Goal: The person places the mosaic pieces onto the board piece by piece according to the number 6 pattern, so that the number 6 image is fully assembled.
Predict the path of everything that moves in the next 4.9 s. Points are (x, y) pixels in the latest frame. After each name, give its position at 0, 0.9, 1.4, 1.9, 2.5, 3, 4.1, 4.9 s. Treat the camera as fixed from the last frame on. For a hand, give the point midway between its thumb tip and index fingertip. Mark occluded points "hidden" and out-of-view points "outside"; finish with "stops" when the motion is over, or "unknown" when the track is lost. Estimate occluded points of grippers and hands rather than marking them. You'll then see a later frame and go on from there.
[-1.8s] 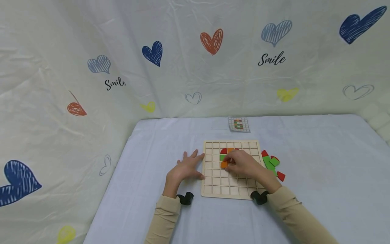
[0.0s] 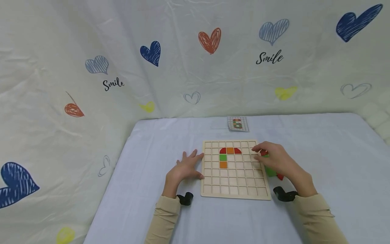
green square tile: hidden (275, 159) (278, 157) (278, 158) (278, 160) (277, 158) (260, 155) (244, 158)
right hand: (259, 155) (276, 160) (279, 160) (281, 159) (281, 157) (281, 158) (266, 156) (249, 159)

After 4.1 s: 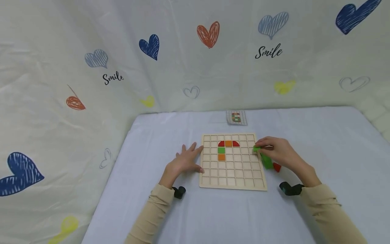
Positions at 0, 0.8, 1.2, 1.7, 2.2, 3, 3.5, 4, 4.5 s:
green square tile: (257, 149) (241, 152) (235, 155) (231, 157) stops
right hand: (263, 150) (246, 153) (241, 156) (235, 158) (235, 159) (251, 153) (267, 153) (274, 151) (274, 151)

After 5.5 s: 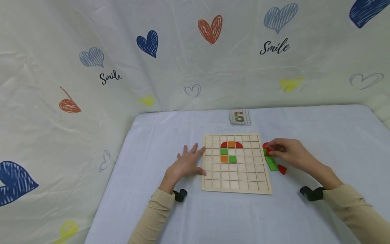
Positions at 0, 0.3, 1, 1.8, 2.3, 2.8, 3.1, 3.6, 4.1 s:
red quarter-circle tile: (269, 151) (260, 154) (245, 157) (240, 159) stops
right hand: (274, 152) (266, 153) (250, 157) (245, 158) (243, 160) (244, 160) (250, 158) (265, 161) (276, 162)

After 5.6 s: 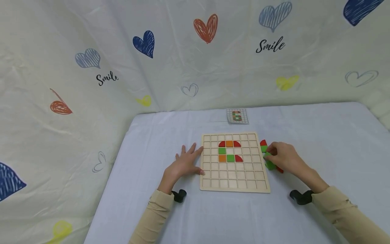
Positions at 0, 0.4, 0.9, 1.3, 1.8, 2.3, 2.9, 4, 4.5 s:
green square tile: (267, 156) (267, 155) (266, 157) (260, 160) (252, 163) (244, 165) (240, 166) stops
right hand: (271, 156) (270, 156) (272, 157) (266, 161) (258, 164) (250, 166) (246, 167) (270, 166) (284, 168)

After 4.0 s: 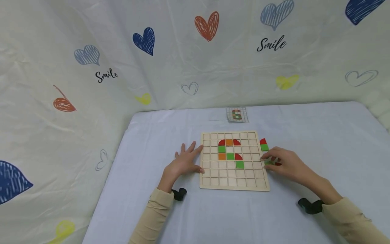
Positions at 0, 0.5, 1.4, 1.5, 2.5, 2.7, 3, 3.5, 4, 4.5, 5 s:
red quarter-circle tile: (278, 163) (278, 163) (279, 166) (279, 165) (261, 169) (253, 170) (245, 172) (240, 172) stops
right hand: (270, 164) (284, 167) (284, 168) (284, 168) (266, 170) (259, 170) (250, 172) (245, 172) (247, 171) (260, 163) (270, 150)

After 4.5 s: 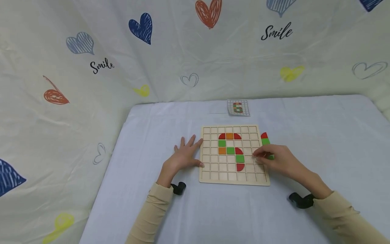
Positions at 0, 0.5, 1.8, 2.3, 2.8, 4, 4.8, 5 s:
green square tile: (266, 142) (266, 142) (267, 144) (266, 144) (257, 150) (233, 166) stops
right hand: (261, 158) (272, 146) (271, 146) (271, 145) (264, 151) (239, 168) stops

